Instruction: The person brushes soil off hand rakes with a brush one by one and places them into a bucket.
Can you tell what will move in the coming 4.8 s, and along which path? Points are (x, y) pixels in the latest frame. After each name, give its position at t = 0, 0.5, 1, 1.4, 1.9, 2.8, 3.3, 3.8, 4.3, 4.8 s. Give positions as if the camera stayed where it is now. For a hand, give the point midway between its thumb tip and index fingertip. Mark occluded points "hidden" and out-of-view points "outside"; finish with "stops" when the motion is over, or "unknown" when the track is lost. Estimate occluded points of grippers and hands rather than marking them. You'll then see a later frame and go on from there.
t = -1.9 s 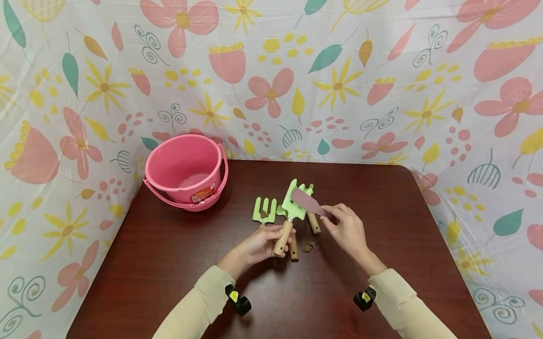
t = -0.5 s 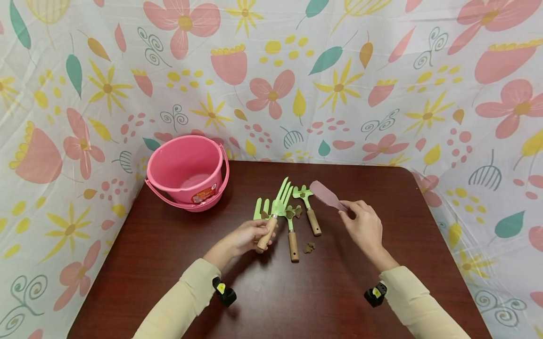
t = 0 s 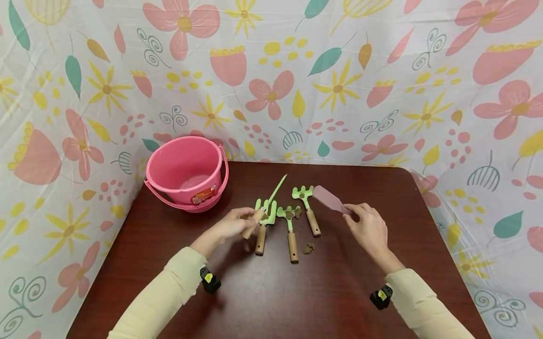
green hand fork with wooden handle: (265, 208) (254, 193) (247, 180) (237, 174) (223, 165) (195, 153) (181, 154) (179, 162) (182, 168) (188, 173)
left hand: (267, 219) (253, 204) (242, 188) (230, 179) (217, 171) (188, 157) (177, 157) (179, 163) (183, 169) (191, 173)

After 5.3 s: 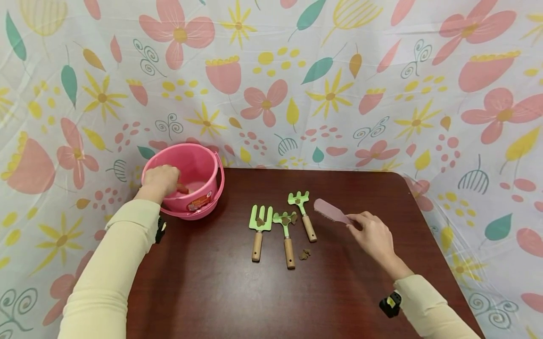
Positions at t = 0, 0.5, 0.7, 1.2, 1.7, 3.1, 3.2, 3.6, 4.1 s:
left hand: (189, 187) (186, 180) (189, 181) (204, 176) (227, 180) (261, 223) (263, 227) (268, 237) (267, 242)

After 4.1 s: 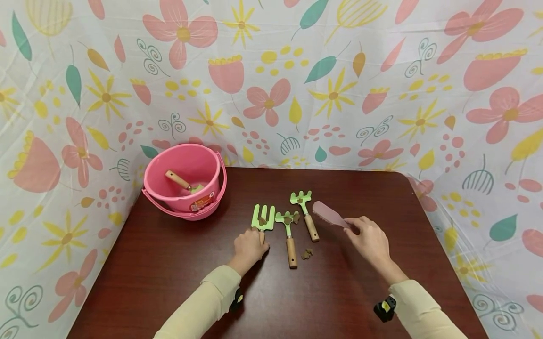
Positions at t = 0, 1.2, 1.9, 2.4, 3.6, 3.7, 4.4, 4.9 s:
green hand fork with wooden handle: (261, 231) (252, 225) (248, 221) (250, 215) (276, 225) stops
pink brush: (333, 217) (334, 217) (332, 217) (326, 215) (296, 221) (295, 222) (296, 223) (302, 220)
left hand: (270, 241) (258, 233) (249, 231) (248, 224) (273, 233) stops
right hand: (353, 226) (353, 226) (351, 225) (345, 222) (317, 228) (316, 228) (318, 229) (325, 227)

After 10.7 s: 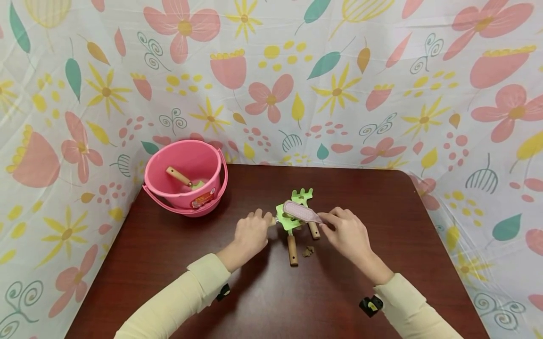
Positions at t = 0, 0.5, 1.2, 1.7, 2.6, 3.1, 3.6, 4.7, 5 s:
pink brush: (305, 214) (300, 218) (311, 216) (322, 213) (312, 217) (324, 214) (325, 213) (323, 207) (318, 207)
right hand: (329, 221) (324, 224) (335, 223) (345, 221) (335, 224) (347, 221) (349, 221) (346, 217) (341, 217)

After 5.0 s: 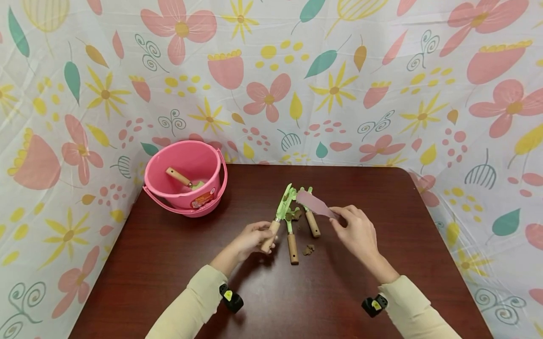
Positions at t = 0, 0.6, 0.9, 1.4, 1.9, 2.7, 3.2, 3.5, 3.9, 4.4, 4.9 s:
pink brush: (317, 205) (299, 213) (293, 213) (293, 210) (295, 204) (304, 193) (308, 192) (300, 203) (300, 208) (310, 196) (317, 195)
left hand: (283, 231) (289, 231) (291, 232) (293, 234) (294, 235) (295, 237) (294, 238) (291, 234) stops
right hand: (340, 215) (320, 220) (315, 220) (315, 217) (316, 210) (324, 201) (328, 201) (323, 210) (324, 216) (332, 203) (338, 202)

